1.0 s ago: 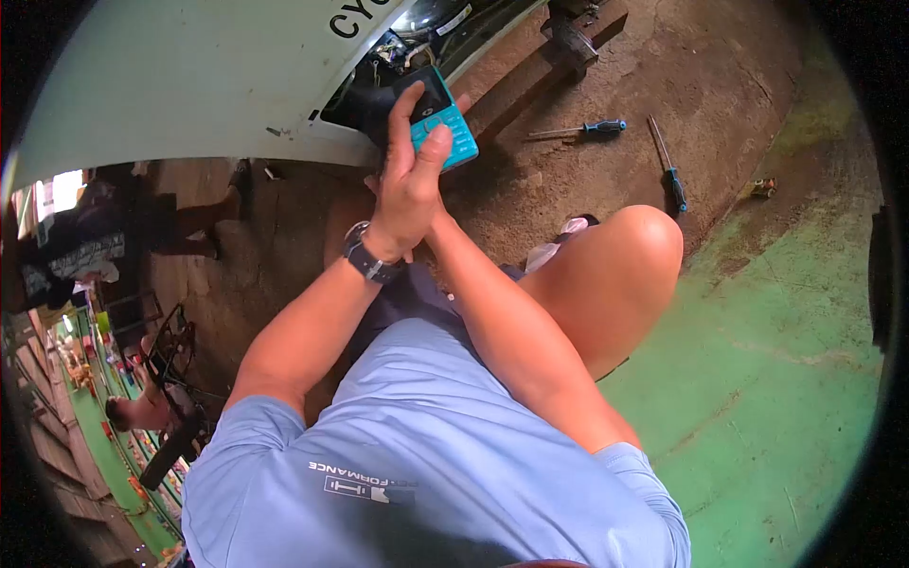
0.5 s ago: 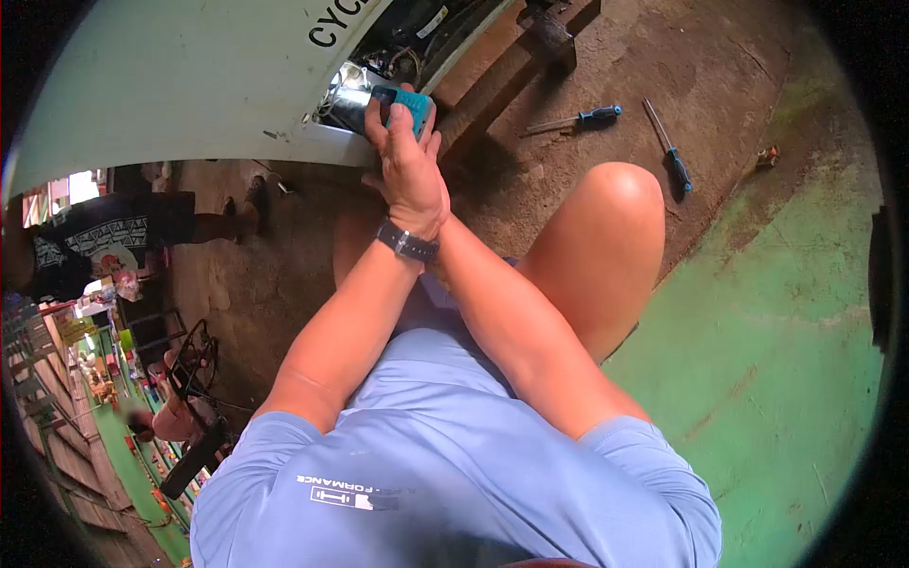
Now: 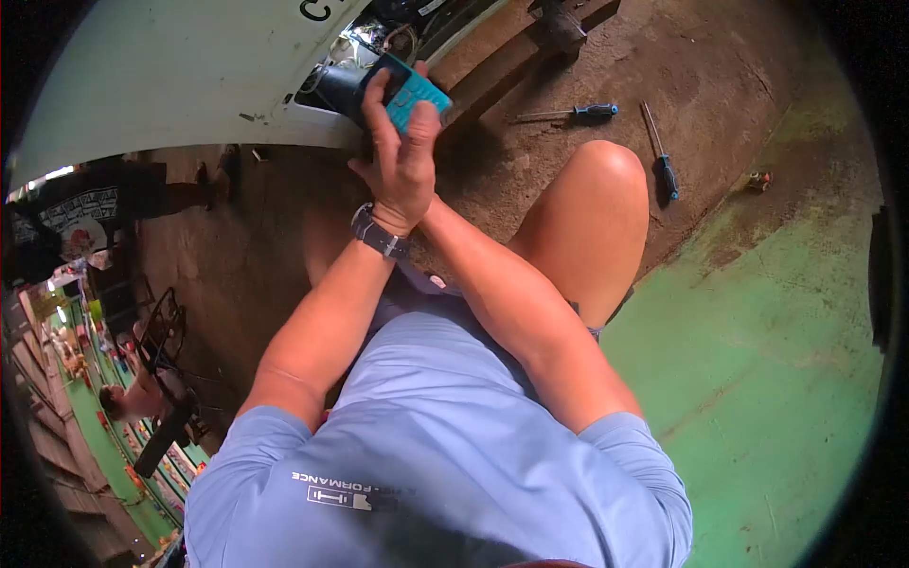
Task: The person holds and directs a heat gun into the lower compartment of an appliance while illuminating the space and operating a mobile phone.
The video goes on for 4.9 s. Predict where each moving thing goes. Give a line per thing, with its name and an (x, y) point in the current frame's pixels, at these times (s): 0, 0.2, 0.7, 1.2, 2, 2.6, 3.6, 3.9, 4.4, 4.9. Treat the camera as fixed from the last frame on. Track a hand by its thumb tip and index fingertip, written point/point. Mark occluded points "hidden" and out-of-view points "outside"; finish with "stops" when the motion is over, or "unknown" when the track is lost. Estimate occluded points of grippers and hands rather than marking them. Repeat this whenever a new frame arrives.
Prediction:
turquoise keypad mobile phone: (408, 95) (422, 101) (382, 96) (392, 108) (390, 109) (390, 108) (386, 107) (395, 110) (400, 114) (366, 142)
black heat gun: (345, 92) (356, 88) (410, 107) (337, 87) (337, 106) (334, 101) (329, 101) (336, 95) (411, 99) (392, 104)
left hand: (430, 109)/(388, 70) (474, 130)/(412, 72) (419, 124)/(374, 68) (405, 132)/(381, 87) (397, 131)/(381, 90) (412, 134)/(380, 86) (412, 136)/(376, 87) (405, 141)/(394, 93) (432, 139)/(394, 90) (341, 171)/(350, 121)
right hand: (440, 114)/(400, 76) (457, 121)/(413, 84) (375, 155)/(387, 134) (375, 168)/(367, 133) (372, 22)/(355, 13) (310, 22)/(308, 9) (294, 27)/(291, 9) (410, 35)/(394, 19) (411, 153)/(419, 134) (373, 145)/(403, 124)

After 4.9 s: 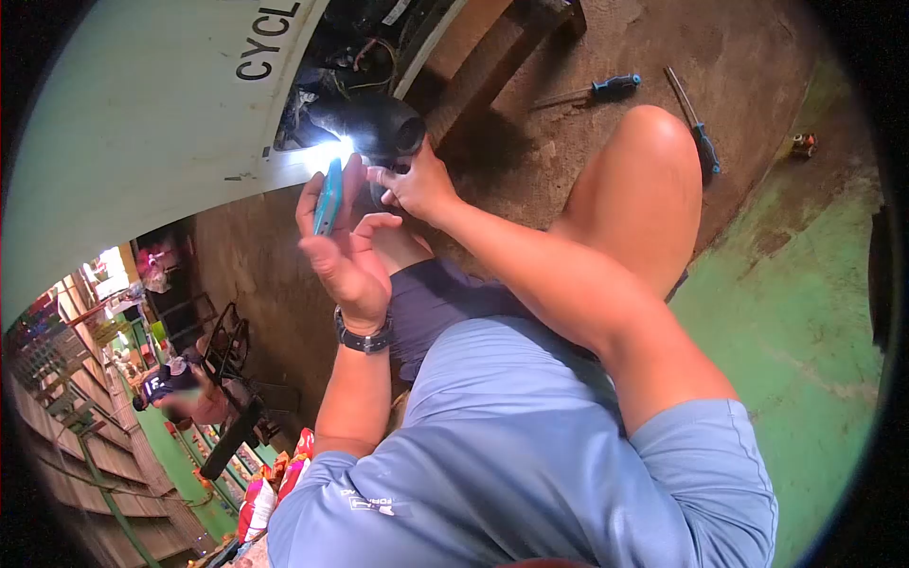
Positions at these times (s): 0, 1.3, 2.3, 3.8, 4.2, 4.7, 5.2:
turquoise keypad mobile phone: (330, 197) (346, 209) (330, 220) (295, 235) (301, 231) (308, 225) (320, 224)
left hand: (300, 243)/(320, 172) (320, 267)/(330, 180) (309, 280)/(323, 185) (271, 314)/(288, 194) unknown
right hand: (367, 174)/(399, 142) (377, 184)/(388, 183) (371, 190)/(396, 180) (366, 187)/(387, 158) (366, 183)/(386, 166) (369, 178)/(383, 167) (380, 177)/(385, 176)

